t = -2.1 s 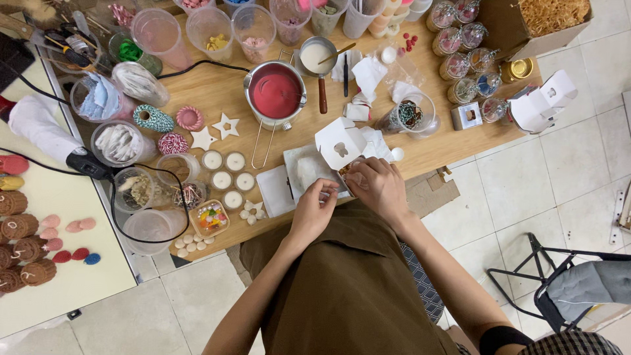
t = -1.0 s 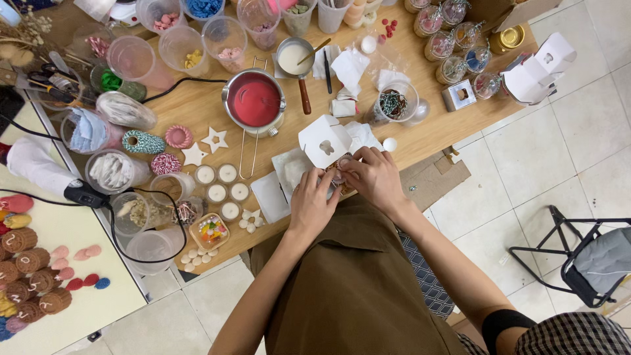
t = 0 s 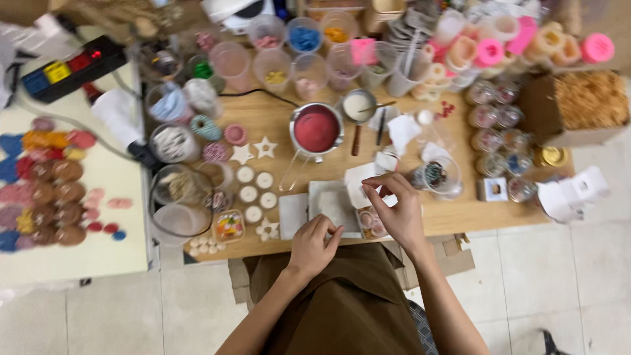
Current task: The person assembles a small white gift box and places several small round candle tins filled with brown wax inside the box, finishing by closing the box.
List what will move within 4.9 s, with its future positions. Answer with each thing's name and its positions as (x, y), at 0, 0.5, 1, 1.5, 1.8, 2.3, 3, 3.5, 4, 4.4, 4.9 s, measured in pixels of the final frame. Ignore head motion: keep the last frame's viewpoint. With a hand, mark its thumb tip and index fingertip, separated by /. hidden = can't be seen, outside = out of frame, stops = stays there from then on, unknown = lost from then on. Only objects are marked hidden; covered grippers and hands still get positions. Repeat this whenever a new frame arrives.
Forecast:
small white gift box with bunny window: (370, 210) (370, 210) (370, 210) (370, 210) (370, 210) (374, 195) stops
small round candle tin with brown wax: hidden hidden hidden (235, 140) (282, 138) (372, 208) (372, 209) (370, 213) (368, 218) stops
left hand: (341, 228)/(330, 232) (279, 245)/(274, 256) (252, 253)/(248, 265) (262, 245)/(257, 254) (295, 235)/(289, 236) (368, 232)/(365, 198) stops
right hand: (366, 188)/(366, 180) (229, 167)/(227, 162) (232, 164)/(231, 161) (232, 154)/(229, 148) (281, 138)/(272, 133) (390, 217)/(385, 198) (379, 219)/(378, 202) (374, 218)/(373, 200) (371, 221)/(373, 206) (378, 217)/(381, 204) (375, 220)/(375, 209)

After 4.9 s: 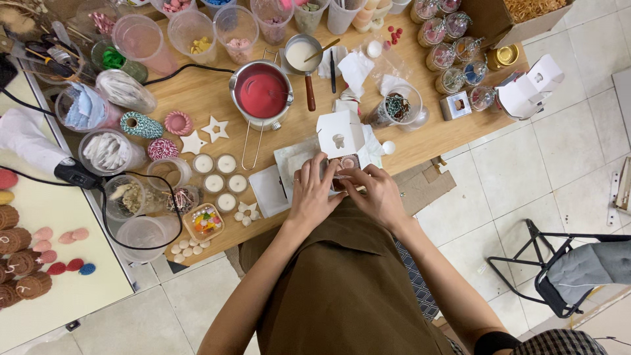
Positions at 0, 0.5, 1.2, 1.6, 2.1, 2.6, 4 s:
small white gift box with bunny window: (342, 156) (345, 163) (351, 162) (354, 158) (379, 181) (381, 208) (346, 199)
left hand: (343, 197)/(334, 161) (351, 190)/(307, 146) (358, 199)/(326, 162) (358, 191)/(323, 165) (377, 191)/(328, 174) (367, 197)/(336, 178) (370, 197)/(332, 180)
right hand: (346, 184)/(343, 173) (375, 140)/(373, 127) (350, 132)/(351, 115) (334, 131)/(334, 109) (346, 149)/(342, 130) (354, 178)/(352, 149) (332, 170)/(324, 156)

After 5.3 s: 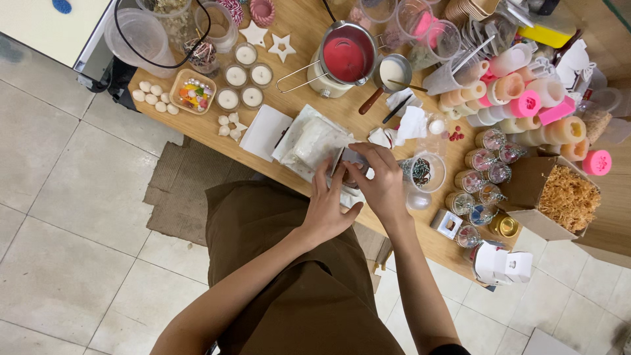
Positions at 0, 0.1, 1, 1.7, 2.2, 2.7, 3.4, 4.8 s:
small white gift box with bunny window: (351, 168) (351, 167) (350, 169) (373, 178) (368, 176) (366, 176) (363, 176) (362, 178)
left hand: (359, 205)/(342, 161) (359, 206)/(342, 162) (357, 209)/(342, 167) (344, 207)/(342, 161) (346, 194)/(364, 163) (342, 195)/(363, 162) (339, 192)/(355, 161) (341, 196)/(357, 163)
right hand: (348, 164)/(354, 146) (350, 165)/(352, 146) (354, 178)/(346, 165) (373, 193)/(395, 164) (379, 182)/(385, 162) (378, 177)/(378, 159) (377, 176)/(375, 161) (373, 178)/(373, 159)

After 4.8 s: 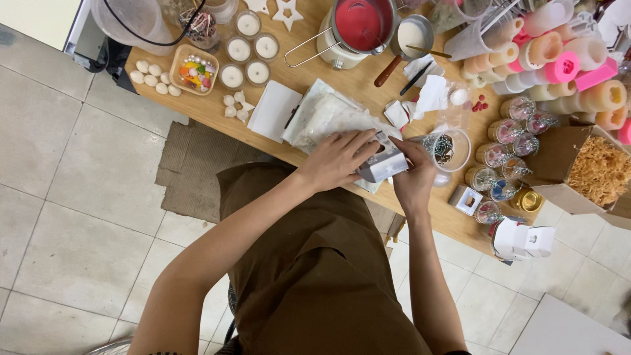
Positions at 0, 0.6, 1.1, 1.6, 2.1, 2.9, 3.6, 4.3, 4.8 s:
left hand: (358, 179)/(375, 142) (358, 184)/(375, 179) (361, 188)/(358, 185) (353, 185)/(351, 189) (353, 185)/(356, 184) (349, 188)/(358, 182) (371, 188)/(381, 150) (359, 184)/(369, 151) (357, 176)/(368, 153)
right hand: (393, 159)/(393, 138) (401, 162)/(402, 141) (400, 166)/(400, 143) (399, 166)/(398, 144) (396, 164)/(395, 144) (391, 171)/(391, 147) (364, 185)/(396, 150) (363, 181)/(390, 152) (367, 180)/(395, 152)

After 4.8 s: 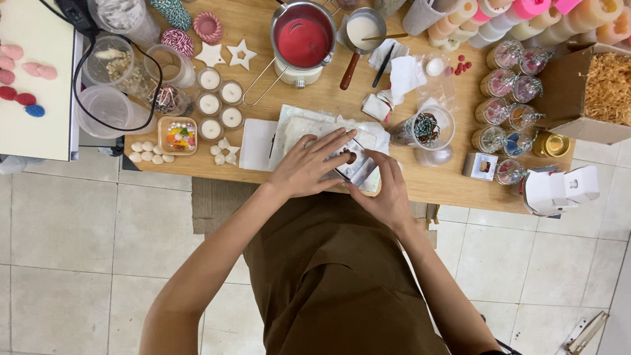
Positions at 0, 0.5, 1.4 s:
right hand: (351, 184)/(368, 150) (356, 188)/(368, 151) (363, 190)/(368, 153)

